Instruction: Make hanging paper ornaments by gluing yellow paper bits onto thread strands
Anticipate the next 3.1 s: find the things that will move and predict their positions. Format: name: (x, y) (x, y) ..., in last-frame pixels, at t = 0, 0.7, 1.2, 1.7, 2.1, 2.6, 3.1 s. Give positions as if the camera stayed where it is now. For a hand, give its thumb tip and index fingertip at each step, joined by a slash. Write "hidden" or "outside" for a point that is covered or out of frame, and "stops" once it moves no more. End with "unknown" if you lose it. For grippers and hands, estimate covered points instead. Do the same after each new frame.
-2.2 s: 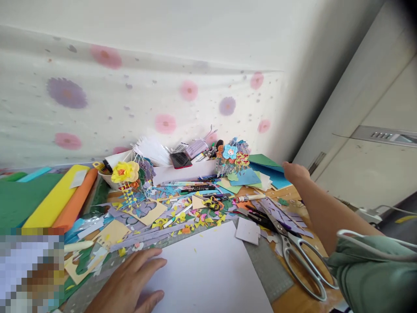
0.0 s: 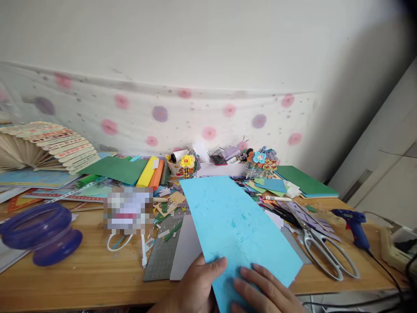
light blue paper sheet: (236, 237) (227, 215) (228, 214) (226, 214) stops
left hand: (225, 257)/(242, 248) (199, 213)/(197, 204) (228, 262)/(226, 258) (228, 251)/(224, 265) (227, 247)/(241, 257) (222, 250)/(242, 257) (218, 251)/(242, 256)
right hand: outside/(234, 301) (263, 257)/(247, 245) (257, 258)/(258, 256) (251, 253)/(254, 260) stops

